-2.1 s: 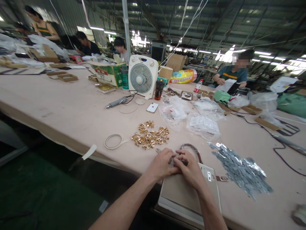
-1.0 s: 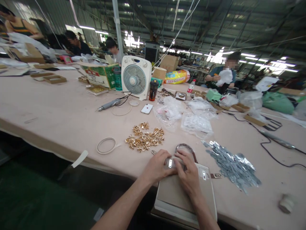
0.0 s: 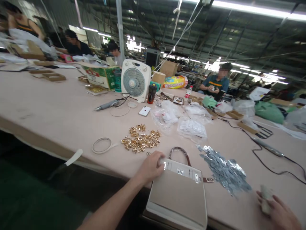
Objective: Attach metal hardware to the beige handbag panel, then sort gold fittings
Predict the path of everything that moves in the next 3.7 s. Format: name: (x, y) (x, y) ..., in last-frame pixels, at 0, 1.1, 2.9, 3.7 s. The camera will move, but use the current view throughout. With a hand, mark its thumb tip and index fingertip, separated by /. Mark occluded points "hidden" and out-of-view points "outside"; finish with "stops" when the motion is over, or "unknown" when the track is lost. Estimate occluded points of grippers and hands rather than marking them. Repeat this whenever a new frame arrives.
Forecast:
short beige cylindrical tool: (266, 199) (167, 153) (161, 163) (167, 163)
left hand: (161, 166)/(165, 159) (165, 169)/(167, 170) (170, 178)/(166, 164) (168, 175)/(168, 164)
right hand: (272, 197)/(271, 199) (174, 138)/(170, 142) (169, 150)/(165, 149) (171, 150)/(165, 153)

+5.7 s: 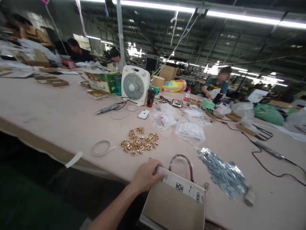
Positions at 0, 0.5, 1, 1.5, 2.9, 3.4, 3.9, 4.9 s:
beige handbag panel: (175, 202) (174, 192) (189, 189) (186, 186) (191, 183) stops
short masking tape strip: (74, 160) (74, 160) (74, 160) (74, 160) (66, 162) (88, 153) (170, 166) (167, 168)
left hand: (164, 175)/(163, 169) (161, 171)/(159, 151) (162, 181)/(162, 156) (163, 183)/(166, 157) (65, 164)/(68, 167) (87, 155)/(85, 154) (165, 165)/(166, 159) (167, 167)/(168, 166)

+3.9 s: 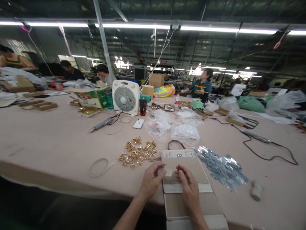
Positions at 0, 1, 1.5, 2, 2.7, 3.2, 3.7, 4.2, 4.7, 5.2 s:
left hand: (165, 172)/(166, 165) (167, 173)/(168, 173) (167, 173)/(168, 174) (168, 173)/(169, 174) (170, 169)/(169, 175) (174, 175)/(176, 178) (171, 172)/(174, 177) (170, 171)/(173, 176) (171, 171)/(173, 170) (169, 172)/(161, 155)
right hand: (181, 172)/(178, 166) (171, 177)/(168, 175) (171, 177)/(168, 175) (171, 176)/(169, 177) (173, 179)/(169, 178) (199, 163)/(197, 161) (193, 152)/(193, 155) (191, 152)/(193, 155) (191, 155)/(189, 150) (191, 151)/(190, 149)

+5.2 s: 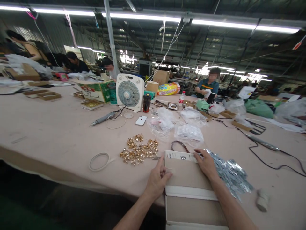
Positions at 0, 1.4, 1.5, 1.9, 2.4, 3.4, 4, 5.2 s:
left hand: (171, 174)/(163, 155) (171, 169)/(172, 169) (172, 169)/(172, 170) (171, 169)/(172, 169) (171, 169)/(170, 163) (173, 180)/(176, 179) (173, 180)/(177, 180) (197, 185)/(194, 181)
right hand: (195, 153)/(194, 150) (174, 171)/(171, 170) (174, 171)/(171, 170) (174, 172)/(171, 169) (175, 171)/(173, 171) (185, 156)/(184, 154) (185, 154)/(183, 153) (216, 212)/(218, 197)

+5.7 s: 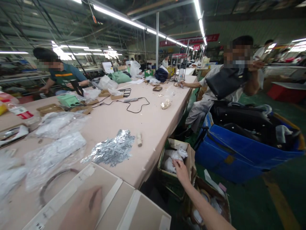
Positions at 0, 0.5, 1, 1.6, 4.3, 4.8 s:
masking tape roll: hidden hidden hidden (182, 148) (177, 146) (173, 155)
long masking tape strip: hidden hidden hidden hidden (169, 190) (174, 197)

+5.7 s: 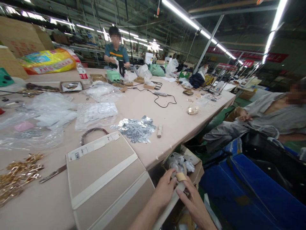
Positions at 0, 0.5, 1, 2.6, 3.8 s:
long masking tape strip: (168, 208) (170, 208) (167, 213) (176, 211) hidden
left hand: (176, 180)/(177, 171) (182, 177)/(181, 181) (181, 181)/(182, 184) (187, 170)/(189, 169) unknown
right hand: (178, 190)/(176, 178) (193, 183)/(193, 187) (183, 185)/(184, 190) (192, 190)/(189, 192) unknown

